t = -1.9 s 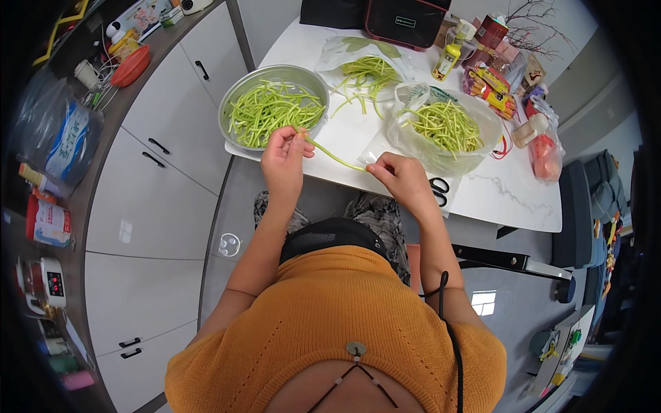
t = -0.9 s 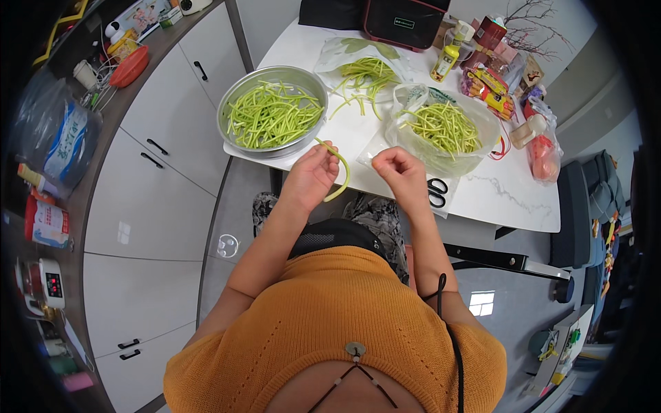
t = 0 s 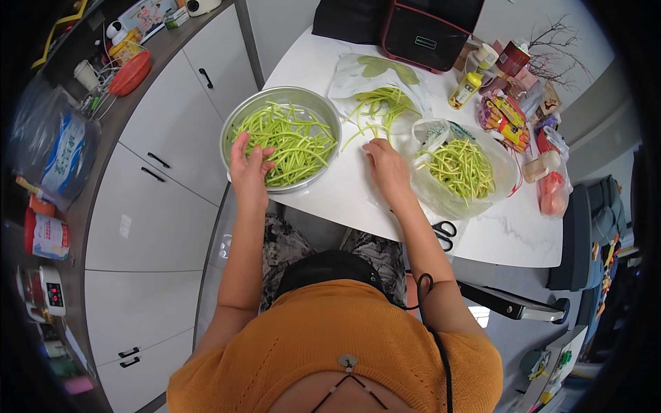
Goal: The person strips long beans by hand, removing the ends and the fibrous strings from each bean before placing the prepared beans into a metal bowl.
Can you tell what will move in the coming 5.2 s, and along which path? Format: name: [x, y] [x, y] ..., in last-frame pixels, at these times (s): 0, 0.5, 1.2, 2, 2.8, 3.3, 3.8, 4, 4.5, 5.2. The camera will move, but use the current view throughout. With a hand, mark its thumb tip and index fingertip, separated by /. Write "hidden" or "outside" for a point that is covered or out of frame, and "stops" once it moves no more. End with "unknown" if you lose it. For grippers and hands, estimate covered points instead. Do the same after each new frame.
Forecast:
long green bean: [356, 135] [360, 144] [366, 181] [387, 222] [407, 221] [403, 223] [385, 237] [382, 239] [347, 204] [356, 206]
left hand: [257, 145]/[248, 133] [283, 155]/[282, 141] [325, 188]/[328, 170] [354, 196]/[356, 189] [369, 215]/[370, 210] [373, 224]/[374, 217] [378, 229]/[380, 221] [379, 228]/[380, 222] [335, 186]/[336, 185] [350, 195]/[349, 191]
right hand: [372, 156]/[368, 149] [374, 147]/[372, 142] [376, 186]/[379, 185] [396, 226]/[389, 222] [413, 224]/[404, 203] [412, 209]/[406, 201] [390, 220]/[390, 210] [387, 221]/[389, 216] [431, 198]/[433, 193] [368, 219]/[372, 212]

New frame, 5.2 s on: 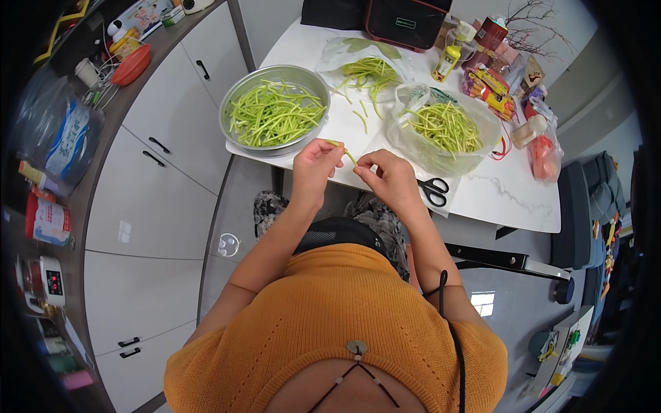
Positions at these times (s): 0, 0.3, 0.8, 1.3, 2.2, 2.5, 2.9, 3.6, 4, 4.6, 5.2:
long green bean: [345, 151] [346, 156] [367, 158] [373, 164] [365, 166] hidden hidden hidden hidden hidden hidden
short green bean: [362, 120] [362, 120] [362, 120] [362, 120] [362, 120] [362, 120] [362, 120] [355, 117] [350, 136] [351, 146] [358, 148]
left hand: [340, 149]/[339, 147] [341, 151]/[342, 152] [353, 162]/[355, 159] [364, 173]/[365, 171] [361, 177]/[364, 175] [309, 134]/[310, 132] [273, 111]/[270, 102] [301, 131]/[304, 123] [322, 140]/[326, 132] [340, 150]/[340, 143] [343, 149]/[343, 146]
right hand: [358, 171]/[362, 166] [361, 174]/[362, 168] [376, 168]/[375, 163] [379, 169]/[370, 152] [373, 166]/[374, 161] [413, 142]/[414, 136] [442, 119]/[441, 108] [362, 124]/[367, 119] [358, 141]/[361, 136] [359, 150]/[360, 145] [384, 150]/[382, 148]

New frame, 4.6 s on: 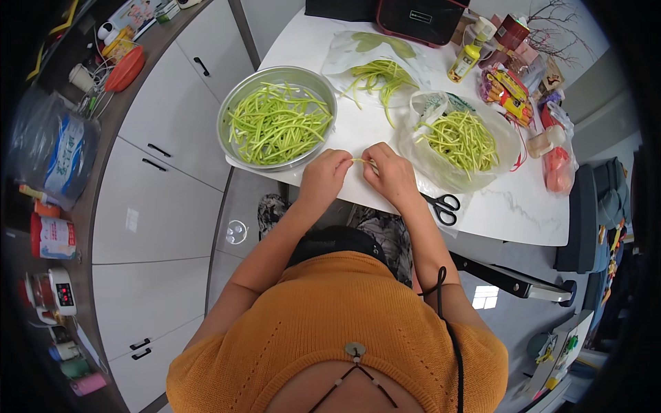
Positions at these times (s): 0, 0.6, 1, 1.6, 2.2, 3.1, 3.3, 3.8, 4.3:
short green bean: [359, 160] [367, 168] [384, 187] [413, 196] [401, 181] [393, 178] [390, 183] [404, 167] hidden
left hand: [348, 163]/[348, 155] [350, 167]/[351, 163] [366, 180]/[367, 175] [367, 183]/[368, 167] [375, 186]/[378, 175] [374, 191]/[372, 190] [379, 197]/[375, 196] [364, 181]/[366, 173] [345, 172]/[347, 167]
right hand: [368, 164]/[369, 158] [395, 168]/[393, 165] [398, 194]/[396, 191] [416, 172]/[411, 172] [423, 168]/[407, 152] [399, 174]/[399, 170] [399, 179]/[402, 174] [418, 166]/[413, 156] [394, 143]/[391, 129]

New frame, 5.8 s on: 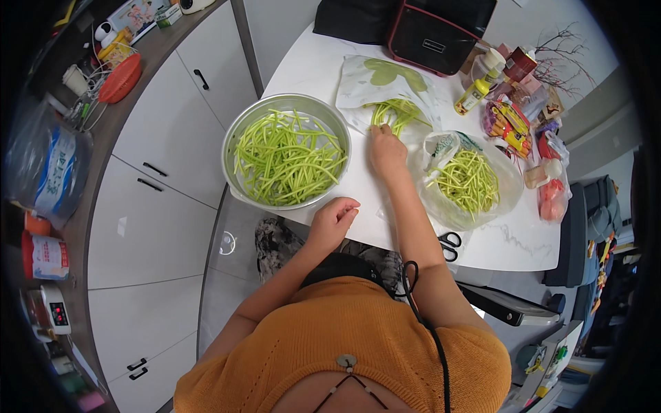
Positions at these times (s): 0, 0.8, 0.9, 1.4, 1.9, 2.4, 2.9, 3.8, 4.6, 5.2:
long green bean: [380, 120] [377, 185] [381, 187] [378, 197] [377, 202] [381, 210] [391, 224] [408, 228] [415, 228] [414, 236]
left hand: [355, 213]/[355, 206] [353, 212]/[355, 206] [357, 213]/[359, 207] [382, 208]/[382, 210] [376, 204]/[377, 204] [381, 210]/[380, 212] [383, 219]/[386, 196] [390, 235]/[393, 230] [382, 228]/[385, 221] [391, 238]/[392, 233]
right hand: [378, 140]/[377, 135] [394, 202]/[396, 189] [396, 205]/[397, 194] [398, 227]/[402, 214] [402, 230]/[394, 225] [390, 241]/[388, 235] [400, 247]/[396, 243] [411, 233]/[404, 218] [436, 241]/[415, 223] [417, 242]/[410, 229]

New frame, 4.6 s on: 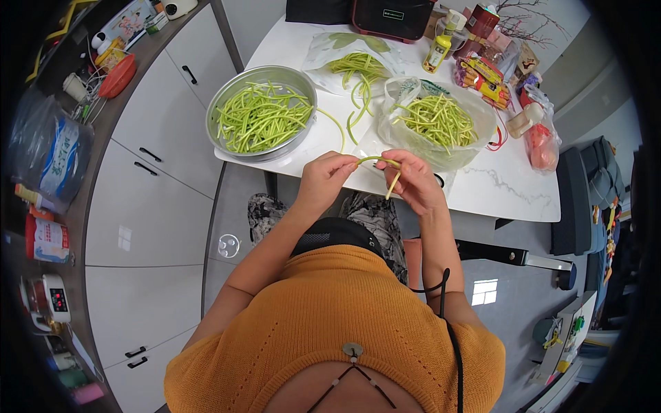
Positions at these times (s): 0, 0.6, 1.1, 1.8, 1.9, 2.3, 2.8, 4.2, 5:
long green bean: [384, 159] [386, 169] [370, 159] [322, 138] [324, 137] [344, 148] [358, 160] hidden hidden
left hand: [353, 166]/[356, 159] [363, 174]/[364, 170] [361, 170]/[365, 167] [323, 141]/[325, 138] [326, 142]/[330, 138] [344, 155]/[349, 148] [344, 160]/[349, 146] [321, 136]/[322, 124] [329, 155]/[326, 154]
right hand: [404, 164]/[382, 152] [388, 173]/[380, 163] [380, 167]/[380, 163] [450, 119]/[454, 107] [438, 123]/[440, 111] [357, 169]/[357, 170] [369, 173]/[368, 178] [425, 155]/[424, 148] [434, 126]/[437, 109]

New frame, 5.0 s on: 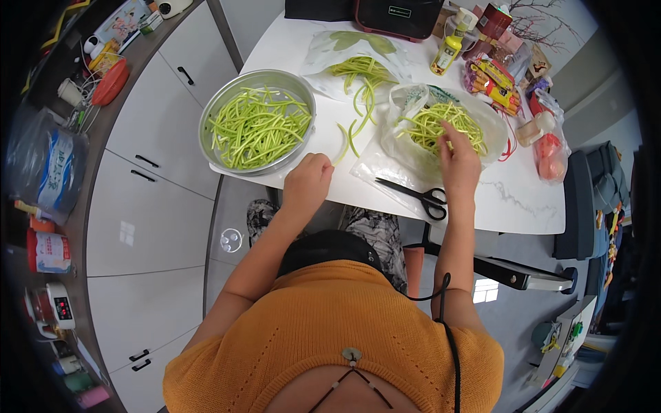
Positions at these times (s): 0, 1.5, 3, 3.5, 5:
thin curved green bean: [345, 142] [335, 145] [386, 155] [380, 147] [342, 142]
left hand: [328, 169]/[325, 167] [338, 152]/[339, 150] [369, 169]/[370, 172] [372, 165]/[375, 166] [338, 139]/[344, 141]
right hand: [441, 139]/[445, 121] [389, 162]/[389, 150] [390, 163]/[382, 148] [387, 150]/[395, 129] [360, 156]/[363, 150]

